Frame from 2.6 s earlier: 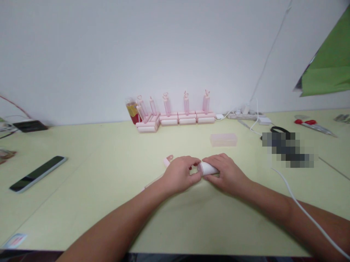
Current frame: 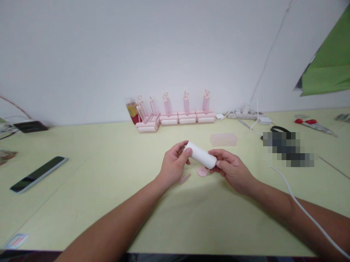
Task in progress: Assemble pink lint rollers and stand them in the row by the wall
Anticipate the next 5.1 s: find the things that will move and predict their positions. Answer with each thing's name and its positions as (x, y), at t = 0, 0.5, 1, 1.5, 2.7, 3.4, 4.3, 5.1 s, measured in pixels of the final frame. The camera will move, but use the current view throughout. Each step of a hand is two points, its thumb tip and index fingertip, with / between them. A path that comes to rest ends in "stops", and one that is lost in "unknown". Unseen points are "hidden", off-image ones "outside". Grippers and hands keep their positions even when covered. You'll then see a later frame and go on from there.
white adhesive roll: (201, 155) (192, 147) (192, 146) (191, 147) (208, 159) (237, 132) stops
round pink end cap: (203, 172) (203, 172) (201, 173) hidden hidden (219, 154) stops
round pink end cap: (215, 167) hidden hidden hidden hidden (229, 154) stops
pink roller bracket: (183, 179) (183, 179) (183, 179) (183, 179) (183, 179) (176, 174) (216, 181) (219, 180)
clear pink handle tube: (155, 182) (155, 182) (155, 182) (155, 182) (155, 182) (159, 180) (196, 176) (201, 175)
left hand: (192, 149)/(190, 143) (182, 142)/(180, 138) (182, 142)/(180, 138) (181, 142)/(179, 138) (203, 160)/(197, 146) (176, 156)/(173, 159) (208, 189)/(206, 173) (210, 185)/(209, 178)
right hand: (214, 162)/(210, 154) (215, 168)/(207, 165) (206, 185)/(200, 169) (212, 169)/(214, 153) (213, 165)/(209, 144) (237, 140)/(242, 127) (212, 175)/(202, 170) (214, 176)/(207, 177)

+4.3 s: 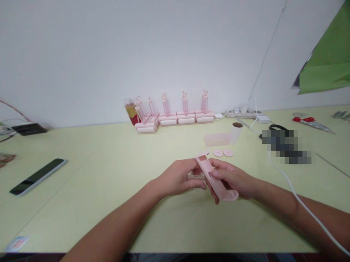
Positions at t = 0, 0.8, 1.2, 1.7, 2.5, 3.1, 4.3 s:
pink roller bracket: (215, 180) (217, 179) (224, 183) (224, 144) (220, 147) (215, 149) (213, 150)
clear pink handle tube: (195, 175) (200, 175) (200, 176) (186, 157) (195, 167) stops
left hand: (208, 188)/(206, 172) (209, 184)/(208, 178) (207, 186)/(202, 179) (192, 165)/(186, 164) (200, 176)/(195, 172) stops
right hand: (211, 174)/(201, 169) (213, 175)/(206, 176) (220, 186)/(214, 188) (228, 142)/(224, 141) (226, 145)/(222, 142) (215, 153)/(214, 140) (210, 161)/(208, 144)

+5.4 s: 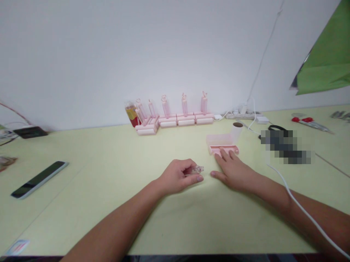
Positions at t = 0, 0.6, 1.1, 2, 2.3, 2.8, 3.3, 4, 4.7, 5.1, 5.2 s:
clear pink handle tube: (196, 170) (196, 170) (197, 170) (217, 167) (221, 171) (221, 169) (239, 136) stops
pink handle loop cap: hidden hidden hidden hidden hidden (198, 178) (193, 166) (195, 170) (208, 169) (245, 134) (247, 139)
left hand: (202, 179)/(196, 176) (202, 179)/(196, 176) (202, 179)/(197, 173) (211, 178)/(210, 173) (213, 183)/(213, 176) (210, 186)/(209, 169) (197, 170)/(197, 163) (203, 173)/(200, 173) (205, 164)/(202, 176) (208, 171)/(209, 177) (208, 172)/(208, 178)
right hand: (212, 172)/(215, 154) (212, 168)/(214, 150) (214, 163)/(211, 150) (209, 165)/(208, 165) (212, 174)/(211, 174) (218, 177)/(214, 169) (238, 138)/(244, 141) (235, 140)/(239, 141) (211, 179)/(209, 172) (241, 138)/(245, 143) (244, 141)/(249, 146)

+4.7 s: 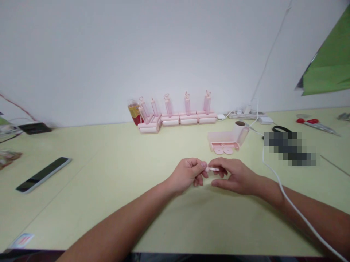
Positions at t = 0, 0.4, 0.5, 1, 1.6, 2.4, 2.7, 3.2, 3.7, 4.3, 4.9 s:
pink handle loop cap: (212, 169) (250, 134) (252, 140) (245, 144) (243, 149) (239, 147) stops
pink roller frame with handle: (170, 114) (170, 114) (170, 114) (170, 114) (170, 114) (170, 114) (170, 114) (169, 110) (172, 117) (158, 140) (155, 142)
translucent pink roller cover: (171, 122) (171, 122) (171, 122) (171, 122) (171, 122) (171, 122) (171, 122) (172, 122) (176, 132) (194, 136) (189, 140)
white adhesive roll: hidden hidden hidden hidden hidden hidden hidden hidden (177, 131) (177, 142) (174, 149)
round pink end cap: hidden hidden hidden hidden hidden hidden hidden hidden hidden (178, 127) (179, 136)
round pink end cap: hidden hidden hidden hidden hidden hidden hidden hidden hidden (177, 157) (169, 162)
left hand: (209, 163)/(205, 175) (212, 171)/(211, 177) (211, 171)/(211, 178) (212, 175)/(211, 181) (211, 175)/(209, 179) (208, 173)/(206, 177) (184, 138)/(183, 138) (173, 112)/(169, 114) (176, 122)/(172, 125) (160, 138)/(162, 145) (158, 139)/(161, 144)
right hand: (214, 179)/(213, 172) (245, 138)/(249, 143) (247, 142)/(253, 146) (242, 147)/(247, 150) (244, 148)/(248, 150) (246, 151)/(248, 154) (248, 156)/(250, 160) (230, 167)/(233, 171) (216, 162)/(217, 162) (193, 138)/(196, 129) (190, 143)/(187, 135)

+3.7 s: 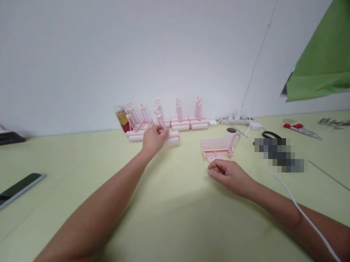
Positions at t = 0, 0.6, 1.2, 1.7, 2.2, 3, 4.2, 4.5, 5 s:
pink roller frame with handle: (162, 127) (146, 154) (143, 156) (182, 170) (190, 213) (178, 206) (196, 223) stops
translucent pink roller cover: (167, 141) (186, 147) stops
white adhesive roll: (168, 140) (168, 153) (164, 161) (205, 173) (198, 193) (196, 193) (198, 170) (196, 175) (194, 173)
round pink end cap: hidden (169, 137) (170, 147) (209, 155) hidden hidden (188, 162) (183, 171) (179, 173)
round pink end cap: hidden (167, 170) (159, 176) (200, 191) hidden hidden hidden hidden (209, 173)
left hand: (167, 131)/(163, 134) (148, 150)/(152, 158) (146, 151)/(150, 156) (170, 162)/(171, 162) (204, 197)/(206, 186) (198, 181)/(187, 178) (187, 183)/(180, 181) (183, 173)/(186, 163) (180, 174)/(184, 167)
right hand: (209, 173)/(210, 173) (185, 149)/(188, 138) (183, 152)/(180, 143) (194, 173)/(196, 167) (186, 201)/(188, 193) (187, 198)/(186, 186) (194, 180)/(193, 164) (197, 185)/(192, 166) (209, 174)/(197, 166)

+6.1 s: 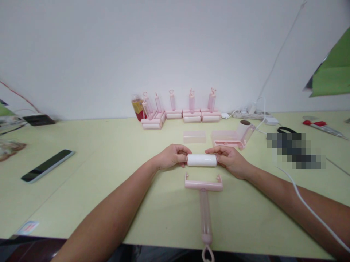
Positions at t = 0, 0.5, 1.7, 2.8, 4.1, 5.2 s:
white adhesive roll: (202, 160) (202, 159) (200, 155) (171, 132) (175, 127) (175, 127)
round pink end cap: (187, 159) (186, 157) (185, 160) (184, 160) (184, 160) (192, 154)
round pink end cap: (217, 160) (217, 160) (214, 158) hidden (209, 162) (205, 155)
left hand: (189, 162)/(191, 156) (187, 161)/(189, 155) (185, 156)/(180, 158) (170, 125)/(170, 127) (198, 138)/(201, 130) (198, 150)/(196, 149)
right hand: (214, 158)/(208, 153) (215, 160)/(209, 156) (214, 158)/(210, 156) (223, 166)/(218, 163) (214, 162)/(207, 163) (216, 161)/(205, 157)

